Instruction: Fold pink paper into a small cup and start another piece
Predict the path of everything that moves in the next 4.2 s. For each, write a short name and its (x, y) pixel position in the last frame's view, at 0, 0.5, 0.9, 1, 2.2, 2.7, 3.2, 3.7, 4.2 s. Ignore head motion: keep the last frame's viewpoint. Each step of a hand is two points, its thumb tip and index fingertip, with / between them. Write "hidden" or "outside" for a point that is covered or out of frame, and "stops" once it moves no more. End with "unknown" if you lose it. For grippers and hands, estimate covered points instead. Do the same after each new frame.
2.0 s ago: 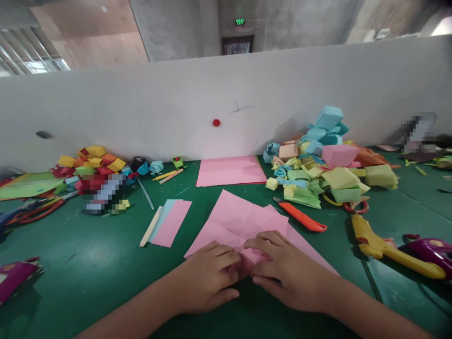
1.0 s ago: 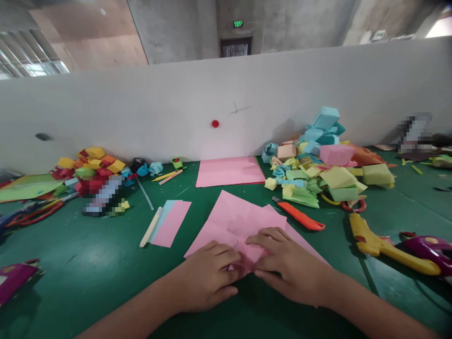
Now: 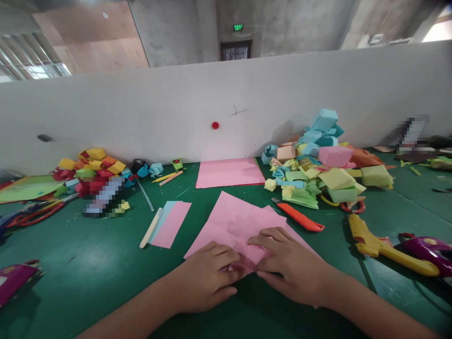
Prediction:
left hand: (239, 296)/(244, 278) (239, 294)/(244, 278) (238, 293)/(245, 278) (238, 293)/(246, 278) (239, 294)/(246, 277) (239, 295)/(250, 276) (238, 295)/(251, 274) stops
right hand: (262, 273)/(266, 280) (264, 268)/(267, 277) (263, 269)/(266, 276) (264, 269)/(266, 276) (272, 262)/(274, 273) (273, 264)/(278, 273) (277, 260)/(285, 273) (278, 262)/(287, 276) (281, 262)/(286, 274)

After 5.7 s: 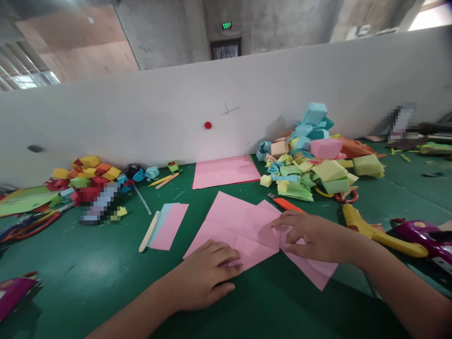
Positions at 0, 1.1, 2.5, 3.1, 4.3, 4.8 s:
right hand: (285, 247)/(293, 258) (276, 261)/(285, 271) (287, 250)/(291, 257) (271, 274)/(253, 266) (287, 260)/(275, 266) (292, 254)/(282, 261)

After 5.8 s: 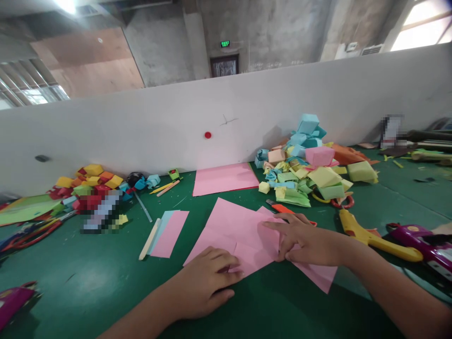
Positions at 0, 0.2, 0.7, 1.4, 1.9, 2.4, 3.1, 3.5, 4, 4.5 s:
left hand: (237, 296)/(249, 277) (236, 296)/(249, 278) (235, 295)/(248, 277) (236, 295)/(250, 278) (236, 295)/(252, 277) (235, 296)/(251, 276) (235, 295)/(249, 279) (235, 296)/(251, 278) (236, 296)/(249, 280) (229, 291)/(244, 287)
right hand: (291, 259)/(283, 266) (290, 258)/(282, 265) (292, 259)/(285, 267) (292, 252)/(287, 259) (276, 262)/(259, 264) (271, 275)/(255, 280) (296, 258)/(286, 266) (266, 273)/(249, 274) (280, 266)/(274, 271) (283, 261)/(278, 267)

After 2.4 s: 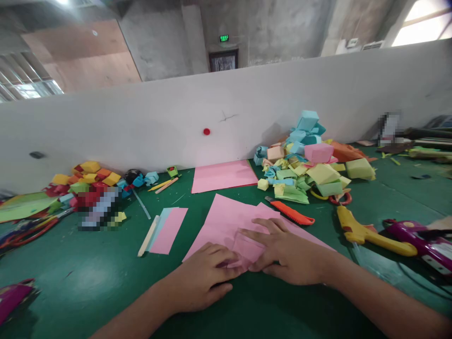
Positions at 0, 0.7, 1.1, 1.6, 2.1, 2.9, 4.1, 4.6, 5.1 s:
left hand: (233, 291)/(250, 271) (233, 290)/(247, 274) (233, 291)/(249, 274) (234, 291)/(247, 275) (227, 286)/(242, 282) (209, 285)/(223, 295) (222, 283)/(228, 290) (226, 275)/(221, 282) (219, 261)/(224, 265)
right hand: (269, 270)/(253, 275) (294, 253)/(284, 262) (264, 268)/(248, 269) (278, 261)/(272, 266) (280, 256)/(275, 262) (282, 255)/(276, 261) (279, 255)/(275, 260) (278, 253)/(266, 251) (287, 249)/(259, 218)

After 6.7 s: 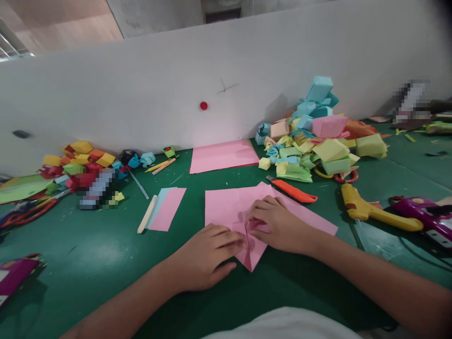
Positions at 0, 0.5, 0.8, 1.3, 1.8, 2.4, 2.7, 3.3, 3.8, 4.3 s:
left hand: (236, 265)/(249, 250) (240, 286)/(261, 274) (239, 290)/(259, 274) (238, 289)/(262, 277) (235, 287)/(263, 275) stops
right hand: (251, 230)/(249, 228) (251, 233)/(245, 224) (251, 231)/(245, 224) (250, 231)/(245, 224) (251, 230)/(245, 223) (250, 230)/(246, 224) (250, 232)/(244, 222) (272, 272)/(261, 277) (274, 246)/(273, 251) (283, 220)/(283, 227)

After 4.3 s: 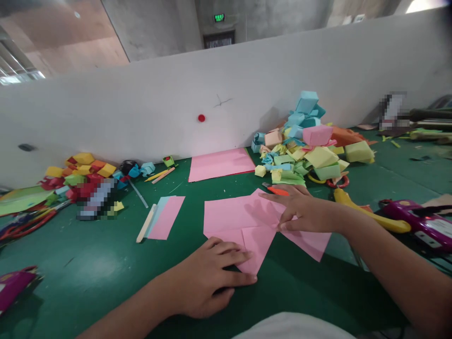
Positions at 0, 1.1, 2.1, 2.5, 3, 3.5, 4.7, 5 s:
left hand: (233, 293)/(260, 283) (214, 250)/(224, 247) (226, 259)/(234, 241) (234, 270)/(242, 246) (241, 293)/(255, 262) (242, 322)/(265, 277) stops
right hand: (280, 226)/(280, 232) (287, 234)/(264, 232) (253, 231)/(249, 234) (252, 228)/(244, 228) (251, 228)/(242, 227) (254, 228)/(241, 221) (269, 253)/(264, 261) (272, 249)/(264, 253)

